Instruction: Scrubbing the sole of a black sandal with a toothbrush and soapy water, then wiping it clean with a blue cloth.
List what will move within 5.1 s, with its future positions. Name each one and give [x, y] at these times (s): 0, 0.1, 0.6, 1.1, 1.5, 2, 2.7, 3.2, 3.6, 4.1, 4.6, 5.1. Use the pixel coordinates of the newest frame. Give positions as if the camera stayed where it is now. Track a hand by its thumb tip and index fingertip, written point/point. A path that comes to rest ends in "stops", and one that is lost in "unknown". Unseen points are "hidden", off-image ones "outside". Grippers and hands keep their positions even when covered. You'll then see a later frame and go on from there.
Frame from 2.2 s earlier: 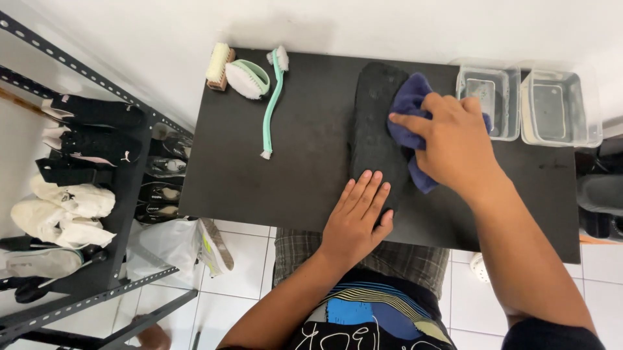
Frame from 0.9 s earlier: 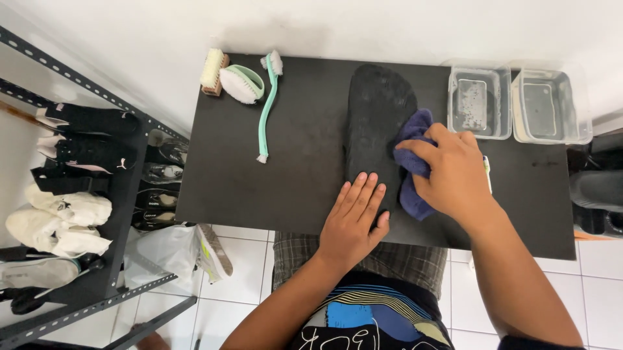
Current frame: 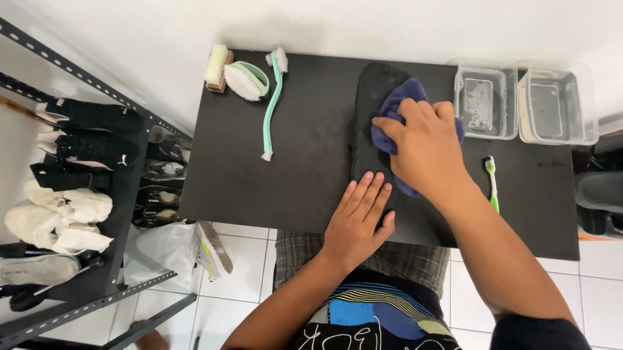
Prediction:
blue cloth: [404, 122] [409, 137] [433, 139] [423, 116] [396, 67] [392, 118] [416, 81] [596, 197] [585, 200] [577, 203] [592, 207] [592, 207]
green and white toothbrush: [494, 190] [494, 190] [494, 190] [494, 190] [494, 190] [494, 190] [494, 190] [494, 190] [494, 190] [494, 190] [530, 210] outside
right hand: [403, 148]/[383, 126] [411, 149]/[393, 134] [442, 143]/[436, 119] [420, 97]/[415, 83] [373, 87]/[355, 79] [374, 148]/[356, 141] [412, 106]/[382, 100] outside/[557, 158] unknown

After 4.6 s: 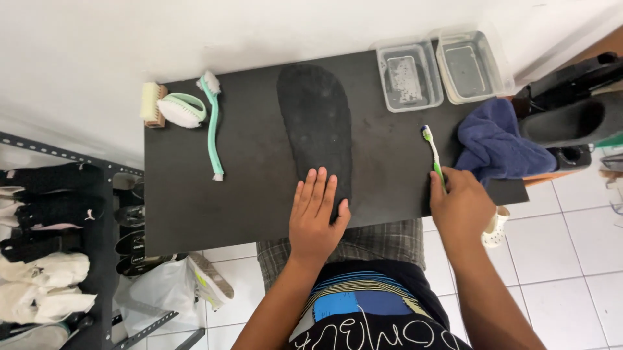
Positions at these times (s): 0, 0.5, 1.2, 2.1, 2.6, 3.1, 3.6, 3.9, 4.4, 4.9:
green and white toothbrush: [437, 165] [500, 97] [498, 96] [502, 93] [487, 87] [426, 104] [427, 106] [427, 107] [433, 113] [426, 107]
right hand: [437, 175]/[442, 174] [511, 112]/[508, 101] [509, 109]/[507, 96] [510, 109]/[506, 97] [494, 107]/[495, 89] [441, 118]/[435, 103] [443, 118]/[438, 104] [444, 120]/[439, 105] [455, 120]/[443, 113] [441, 119]/[435, 106]

